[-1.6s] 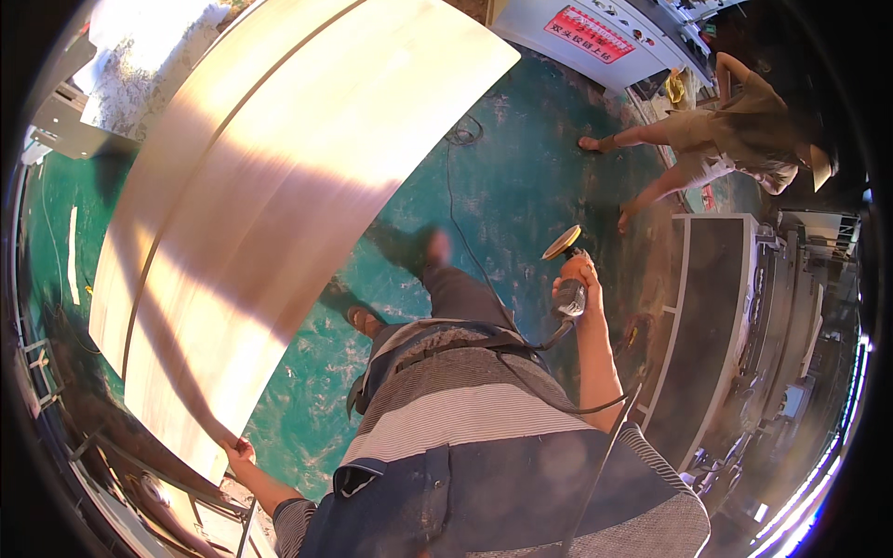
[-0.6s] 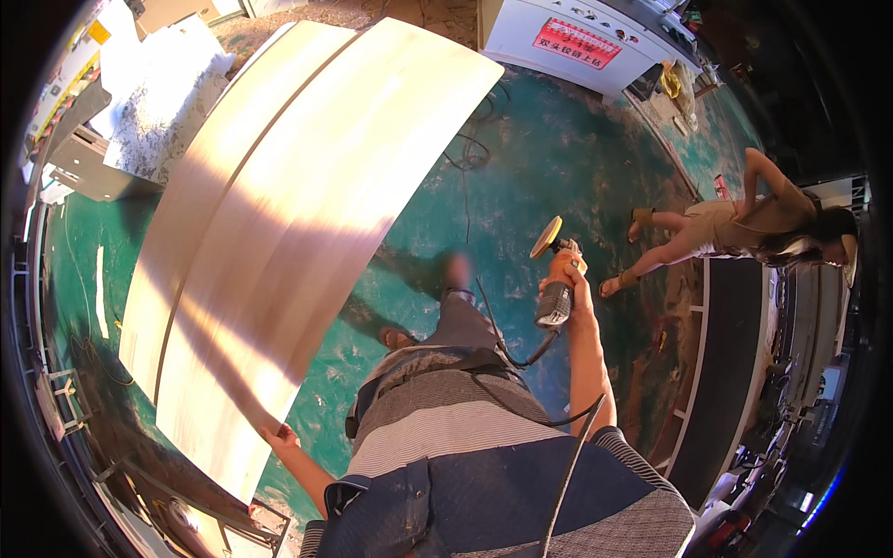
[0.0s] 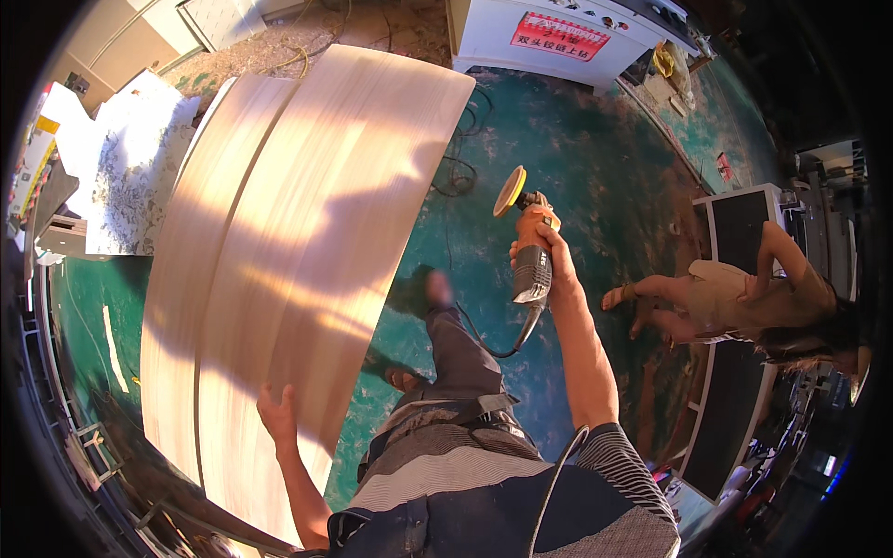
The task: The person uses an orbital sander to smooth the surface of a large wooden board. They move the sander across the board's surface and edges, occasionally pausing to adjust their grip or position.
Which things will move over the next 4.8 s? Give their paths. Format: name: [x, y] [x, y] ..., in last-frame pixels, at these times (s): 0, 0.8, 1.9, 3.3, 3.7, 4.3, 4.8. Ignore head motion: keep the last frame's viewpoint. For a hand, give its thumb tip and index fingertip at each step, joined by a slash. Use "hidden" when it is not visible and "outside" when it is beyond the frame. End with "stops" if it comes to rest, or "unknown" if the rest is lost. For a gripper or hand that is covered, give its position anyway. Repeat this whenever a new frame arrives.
orange and grey electric sander: [533, 237] [495, 156] [464, 203] [392, 393] [375, 441] [359, 490] [367, 484]
left hand: [290, 389]/[269, 384] [326, 314]/[280, 283] [322, 296]/[280, 261] [281, 486]/[242, 463] [278, 474]/[241, 451] [283, 462]/[247, 440] [272, 497]/[246, 475]
right hand: [542, 224]/[520, 236] [498, 138]/[482, 158] [465, 178]/[452, 202] [394, 379]/[384, 383] [375, 430]/[366, 431] [359, 483]/[351, 482] [366, 479]/[361, 472]

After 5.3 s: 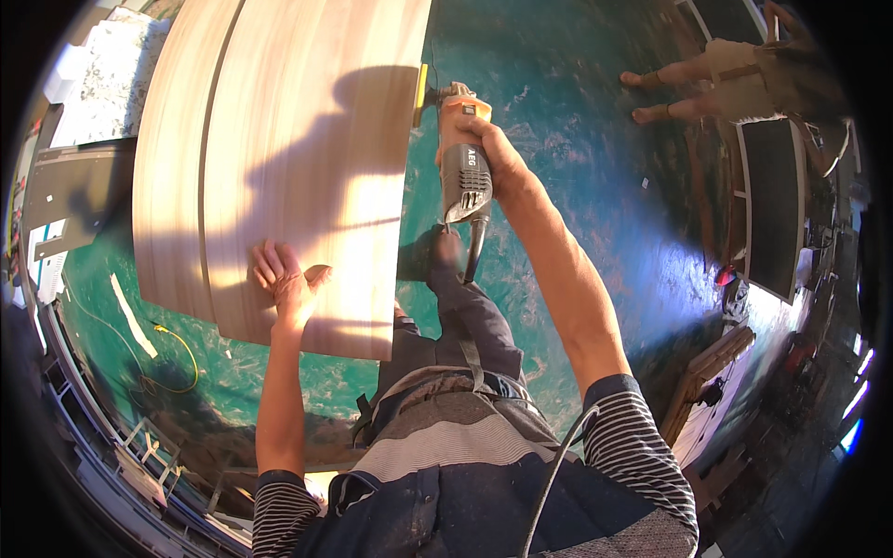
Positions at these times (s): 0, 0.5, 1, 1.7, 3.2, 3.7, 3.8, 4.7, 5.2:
orange and grey electric sander: [462, 144] [451, 254] [440, 349] [458, 331] [647, 307] [642, 165] [639, 138] outside outside
black power cord: [429, 164] [429, 164] [429, 164] [429, 164] [529, 189] [495, 78] [486, 68] [447, 138] [447, 138]
left hand: [329, 270]/[286, 245] [333, 246]/[290, 223] [335, 236]/[291, 213] [323, 277]/[289, 253] [476, 138]/[476, 149] [469, 89]/[470, 101] [465, 97]/[464, 109] [435, 4]/outside [404, 3]/outside
right hand: [462, 116]/[444, 137] [449, 233]/[436, 250] [439, 335]/[429, 337] [461, 315]/[447, 325] [664, 307]/[640, 301] [660, 158]/[630, 166] [658, 128]/[627, 139] outside outside

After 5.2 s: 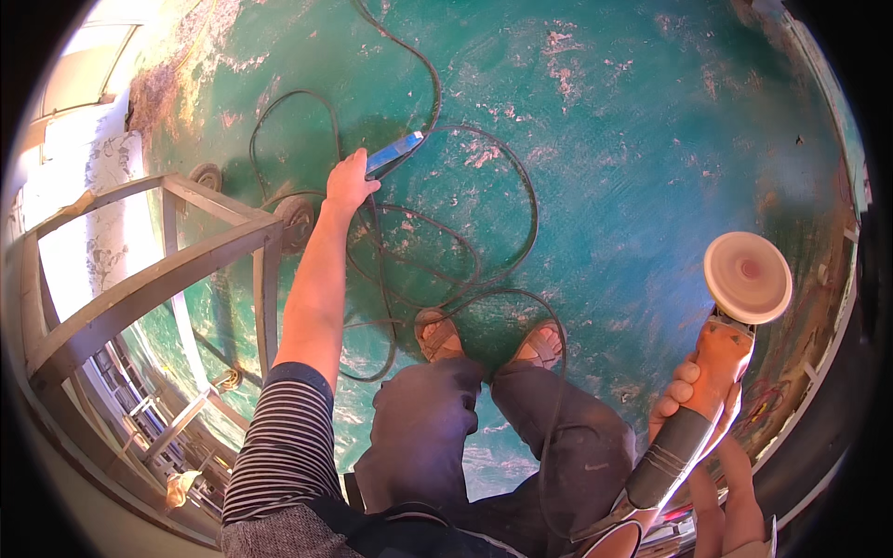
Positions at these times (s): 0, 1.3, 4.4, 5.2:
orange and grey electric sander: [714, 374] outside hidden hidden
blue power strip: [392, 152] [336, 502] [384, 458] [383, 467]
left hand: [379, 185]/[366, 156] [345, 504]/[338, 500] [386, 454]/[383, 453] [389, 464]/[379, 456]
right hand: [739, 382]/[698, 347] outside unknown

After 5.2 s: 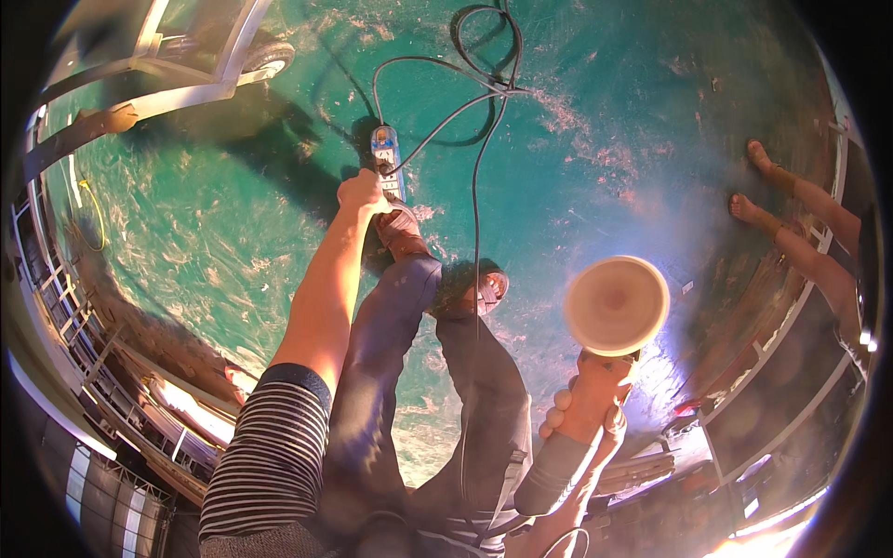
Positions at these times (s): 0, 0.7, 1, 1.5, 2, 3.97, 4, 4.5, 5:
orange and grey electric sander: hidden outside outside outside outside hidden hidden [140, 548] [155, 555]
blue power strip: [388, 163] [358, 192] stops
left hand: [386, 193]/[369, 181] [260, 465]/[242, 441] [131, 447]/[123, 434] unknown

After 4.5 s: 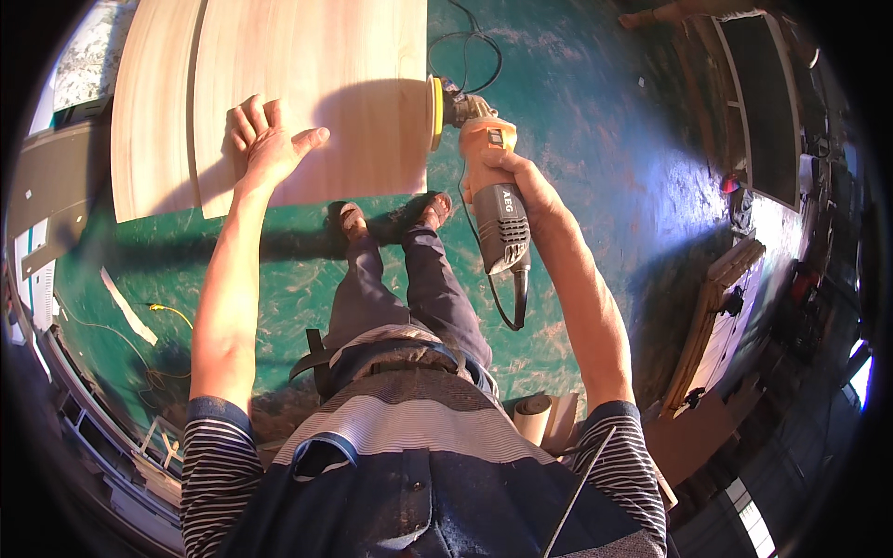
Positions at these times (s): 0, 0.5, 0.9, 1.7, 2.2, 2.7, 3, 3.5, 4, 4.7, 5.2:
orange and grey electric sander: [490, 181] [487, 251] [490, 300] [480, 282] [471, 285] [450, 291] [436, 295] [474, 295] [493, 283] [451, 295] [432, 295]
left hand: [320, 135]/[280, 104] [317, 132]/[274, 99] [313, 131]/[277, 96] [360, 122]/[342, 57] [368, 123]/[350, 59] [376, 120]/[358, 57] stops
right hand: [488, 149]/[472, 170] [486, 230]/[471, 239] [494, 286]/[480, 286] [486, 269]/[468, 270] [478, 274]/[461, 274] [463, 280]/[438, 279] [454, 283]/[429, 276] [486, 281]/[464, 281] [495, 271]/[480, 270] [459, 288]/[439, 290] [452, 287]/[425, 280]

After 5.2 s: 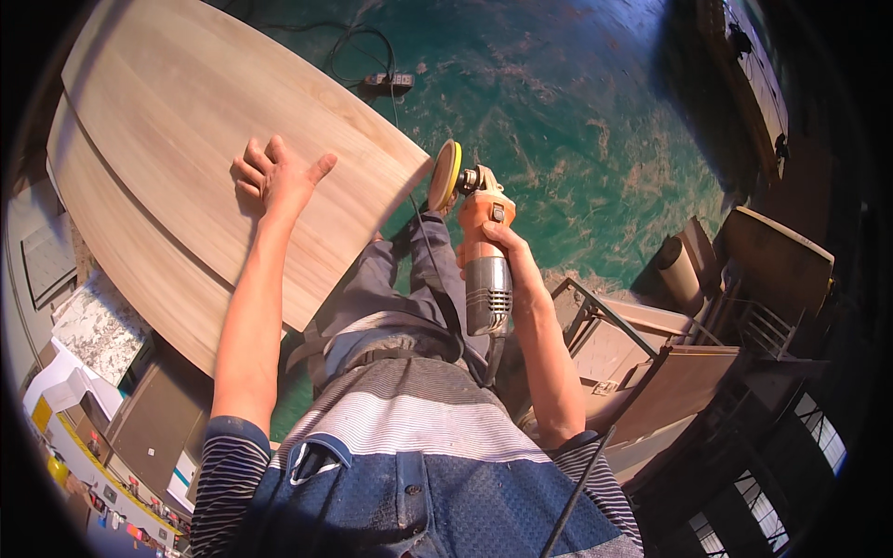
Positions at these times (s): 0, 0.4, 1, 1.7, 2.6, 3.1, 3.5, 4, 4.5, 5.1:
orange and grey electric sander: [484, 240] [520, 207] [519, 192] [491, 230] [513, 227] [524, 167] [523, 182] [506, 211] [485, 222] [502, 259]
left hand: [332, 162]/[275, 142] [334, 163]/[274, 142] [333, 161]/[275, 137] [335, 159]/[277, 138] [309, 176]/[254, 150] [329, 177]/[271, 151] [329, 171]/[274, 145] [335, 161]/[280, 134] [351, 150]/[295, 124] [341, 150]/[289, 125]
right hand: [490, 222]/[472, 234] [513, 189]/[503, 204] [513, 184]/[506, 192] [489, 217]/[476, 230] [516, 215]/[497, 227] [518, 163]/[510, 174] [514, 173]/[510, 184] [500, 195]/[490, 215] [489, 202]/[471, 218] [516, 241]/[491, 244]

